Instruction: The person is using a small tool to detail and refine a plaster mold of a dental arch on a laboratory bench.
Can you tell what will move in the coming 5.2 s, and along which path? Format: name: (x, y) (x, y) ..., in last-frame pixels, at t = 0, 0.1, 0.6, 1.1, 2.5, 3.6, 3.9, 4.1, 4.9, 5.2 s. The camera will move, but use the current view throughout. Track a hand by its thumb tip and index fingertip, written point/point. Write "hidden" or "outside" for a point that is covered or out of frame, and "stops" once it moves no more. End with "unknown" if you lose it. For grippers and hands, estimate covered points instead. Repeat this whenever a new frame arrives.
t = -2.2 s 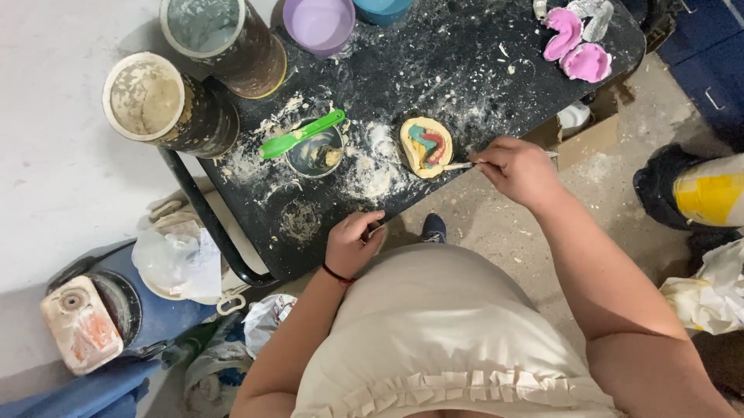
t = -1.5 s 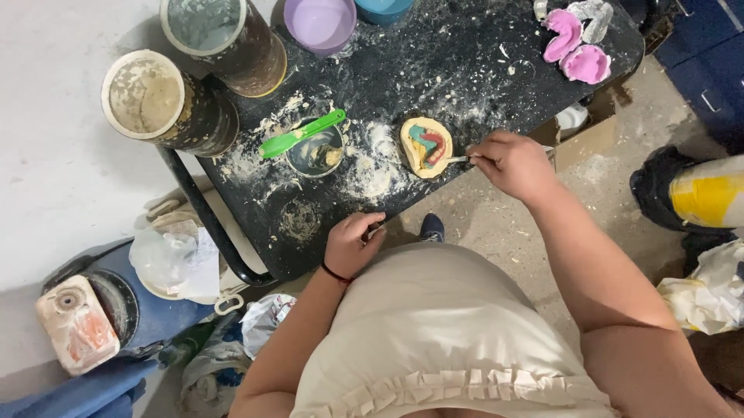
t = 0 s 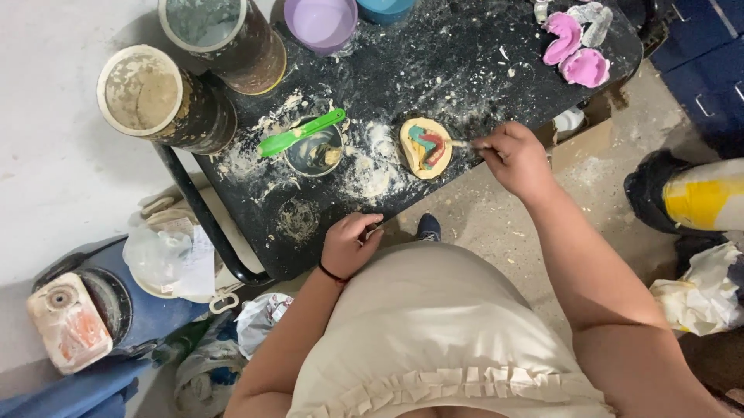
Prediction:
small metal wax knife: (467, 144) (467, 138) (466, 149) (466, 159) (443, 124) (464, 146) (466, 160) (466, 157) (471, 144) (467, 134)
left hand: (379, 230)/(381, 217) (378, 230)/(381, 217) (377, 230)/(381, 218) (376, 233)/(380, 221) (359, 195)/(324, 144) (378, 223)/(372, 198) (377, 222)/(373, 199) (377, 223)/(373, 200) (376, 222)/(374, 206) (375, 220)/(374, 207)
right hand: (480, 149)/(477, 142) (479, 143)/(477, 138) (475, 158)/(477, 151) (472, 171)/(472, 165) (448, 122)/(447, 118) (478, 154)/(474, 149) (478, 169)/(474, 163) (476, 163)/(473, 157) (479, 143)/(479, 138) (482, 133)/(479, 129)

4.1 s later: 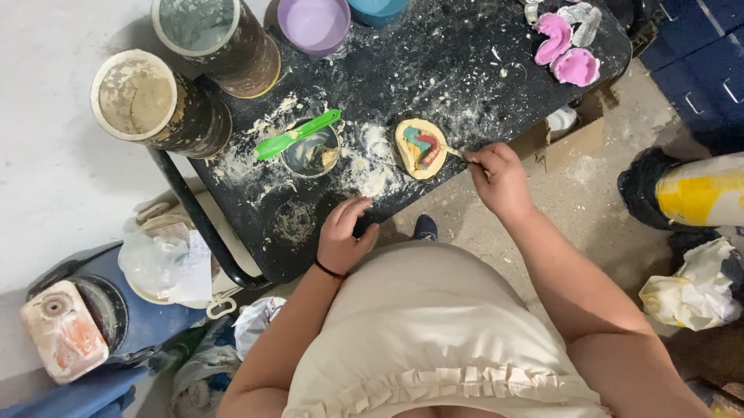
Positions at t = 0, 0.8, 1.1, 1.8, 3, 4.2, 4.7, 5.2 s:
small metal wax knife: (462, 156) (466, 143) (463, 133) (460, 157) (336, 134) (468, 146) (464, 142) (464, 152)
left hand: (375, 223)/(371, 201) (374, 222)/(372, 206) (373, 221)/(372, 207) (373, 221)/(372, 210) (330, 169)/(296, 106) (374, 221)/(365, 192) stops
right hand: (472, 162)/(469, 156) (474, 141)/(474, 137) (478, 132)/(474, 128) (474, 164)/(469, 159) (352, 157)/(353, 159) (481, 156)/(475, 150) (475, 148)/(472, 145) (474, 161)/(472, 159)

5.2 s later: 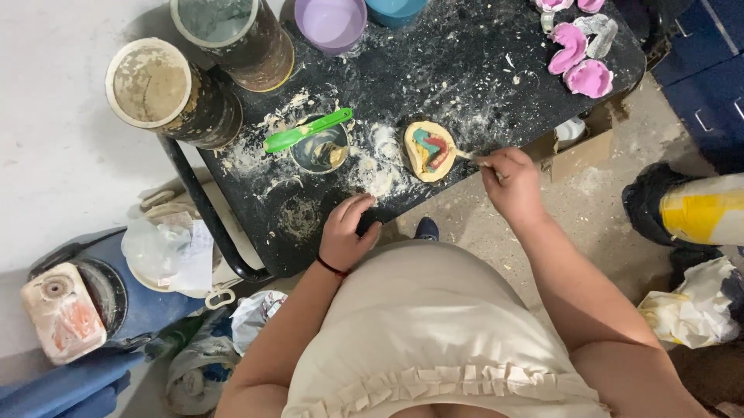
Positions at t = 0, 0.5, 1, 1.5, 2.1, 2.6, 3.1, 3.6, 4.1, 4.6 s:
small metal wax knife: (473, 158) (467, 138) (469, 168) (465, 173) (374, 156) (423, 137) (465, 196) (470, 113) (451, 164) (439, 151)
left hand: (378, 220)/(375, 197) (378, 222)/(375, 199) (377, 222)/(374, 202) (375, 222)/(373, 204) (345, 172)/(304, 109) (348, 165)/(315, 98) (402, 143)/(403, 93) (391, 211)/(379, 156) (380, 221)/(372, 188) (381, 222)/(375, 190)
right hand: (482, 167)/(480, 165) (479, 145)/(478, 138) (476, 175)/(474, 171) (475, 181)/(473, 177) (387, 166)/(385, 156) (421, 151)/(418, 144) (471, 176)/(457, 187) (467, 117)/(458, 125) (453, 166)/(457, 158) (450, 155)/(453, 148)

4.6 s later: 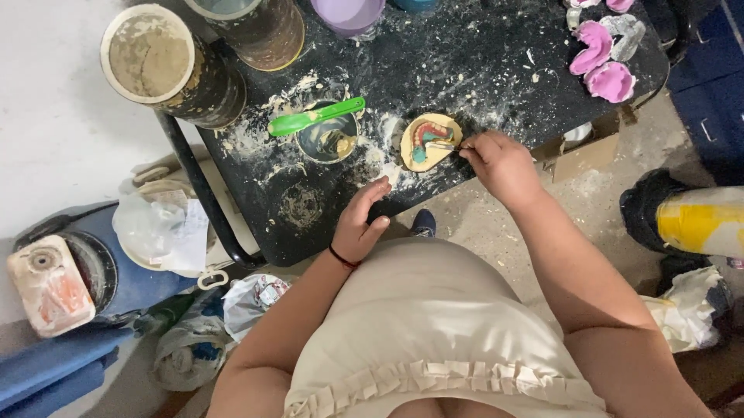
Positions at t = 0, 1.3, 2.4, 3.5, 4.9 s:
small metal wax knife: (451, 147) (463, 150) (452, 146) (452, 168) (450, 157)
left hand: (388, 218)/(383, 184) (383, 218)/(385, 189) (384, 219)/(387, 189) (384, 220)/(393, 193) (385, 220)/(394, 195)
right hand: (462, 152)/(466, 146) (477, 157)/(484, 149) (467, 147)/(472, 139) (460, 172)/(460, 169) (460, 165)/(461, 156)

